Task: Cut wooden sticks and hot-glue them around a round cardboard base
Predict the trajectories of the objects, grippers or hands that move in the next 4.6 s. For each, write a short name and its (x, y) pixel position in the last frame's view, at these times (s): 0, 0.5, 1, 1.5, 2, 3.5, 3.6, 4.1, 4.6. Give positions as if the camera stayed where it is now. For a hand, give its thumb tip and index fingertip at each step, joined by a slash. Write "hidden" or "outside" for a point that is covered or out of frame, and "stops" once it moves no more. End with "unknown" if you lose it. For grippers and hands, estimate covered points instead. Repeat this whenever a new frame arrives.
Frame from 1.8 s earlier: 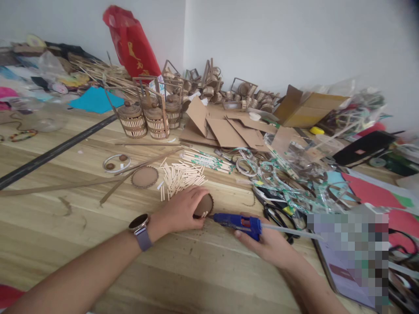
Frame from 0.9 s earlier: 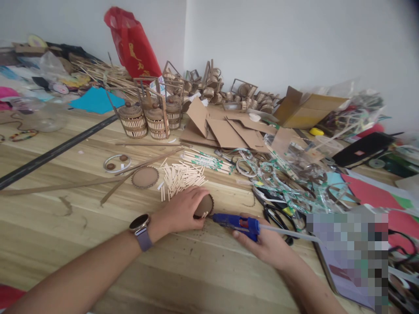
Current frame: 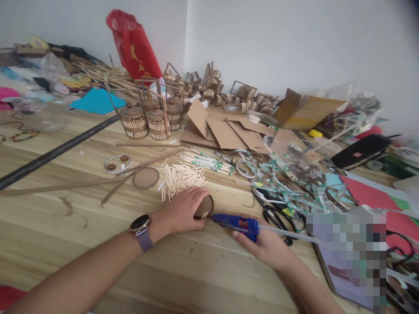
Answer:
blue hot glue gun: (239, 224) (239, 224) (258, 203) (244, 195) hidden (245, 197) stops
right hand: (233, 231)/(231, 232) (233, 230)/(230, 230) (247, 203)/(245, 215) (249, 199)/(244, 196) (206, 184)/(205, 188) (211, 220)/(213, 220) (211, 220)/(213, 221) (213, 220)/(210, 223) (212, 220)/(210, 222)

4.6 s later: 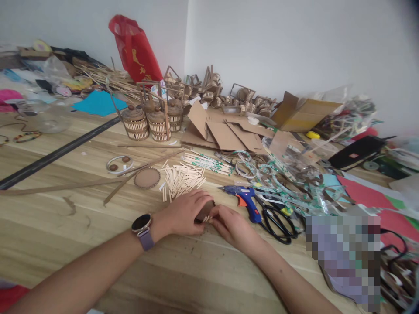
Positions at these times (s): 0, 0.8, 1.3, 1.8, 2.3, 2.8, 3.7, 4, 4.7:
blue hot glue gun: (245, 196) (245, 196) (244, 195) (252, 188) (245, 216) (240, 223) stops
left hand: (202, 223)/(216, 202) (206, 220)/(216, 200) (205, 220)/(215, 199) (202, 217)/(211, 196) stops
right hand: (213, 219)/(210, 221) (231, 202)/(232, 199) (244, 205)/(247, 203) (249, 203)/(254, 199) (236, 226)/(237, 226) (232, 232)/(232, 227) (231, 232)/(231, 227) (231, 232)/(232, 229) (230, 231)/(233, 232)

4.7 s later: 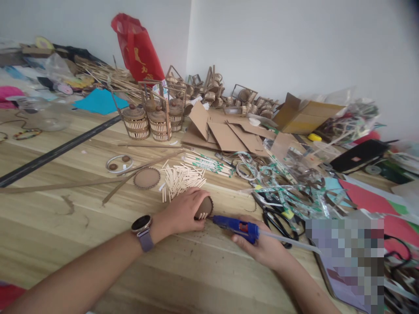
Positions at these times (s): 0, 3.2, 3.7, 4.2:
blue hot glue gun: (240, 228) (242, 201) stops

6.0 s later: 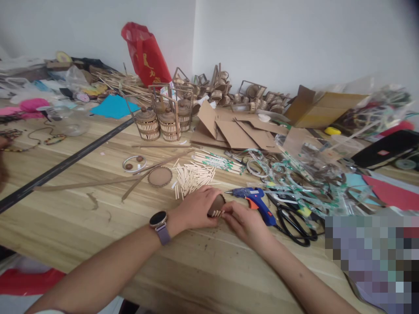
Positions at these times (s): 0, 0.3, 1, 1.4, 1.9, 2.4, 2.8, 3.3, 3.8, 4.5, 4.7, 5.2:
blue hot glue gun: (255, 198) (255, 198) (252, 196) (258, 184) (266, 175) (267, 218) (258, 227) (254, 227) stops
right hand: (226, 214)/(221, 216) (226, 212)/(221, 215) (252, 204)/(259, 208) (258, 191)/(263, 197) (249, 182)/(250, 180) (255, 227)/(254, 228) (247, 233)/(249, 234) (243, 233)/(244, 233) (242, 232)/(248, 236) stops

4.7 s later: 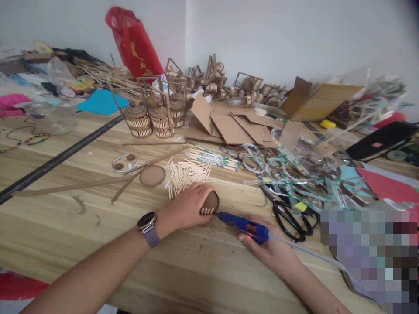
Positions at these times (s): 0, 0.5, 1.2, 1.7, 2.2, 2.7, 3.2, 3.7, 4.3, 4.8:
blue hot glue gun: (247, 227) (248, 227) (265, 198) (263, 199) (259, 199) stops
short wooden stick: hidden hidden hidden hidden (214, 175) (218, 211) (216, 212) stops
right hand: (237, 229)/(245, 235) (237, 230)/(244, 234) (263, 199)/(255, 206) (224, 182)/(221, 184) (220, 178)/(213, 176) (220, 214)/(220, 215) (221, 215)/(217, 217) (216, 211)/(217, 215) (228, 204)/(226, 197) (257, 205)/(262, 208)

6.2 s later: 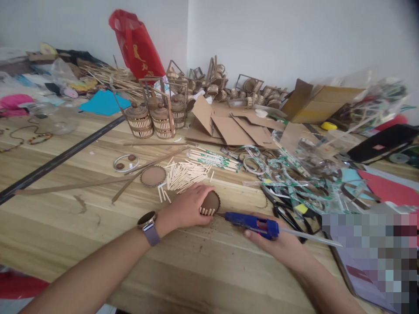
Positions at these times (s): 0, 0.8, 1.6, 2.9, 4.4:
blue hot glue gun: (255, 224) (249, 228) (248, 227) (264, 211) (265, 218)
right hand: (243, 230)/(245, 232) (237, 231)/(248, 238) (237, 231)/(247, 237) (248, 210)/(249, 219) (219, 176)/(215, 176)

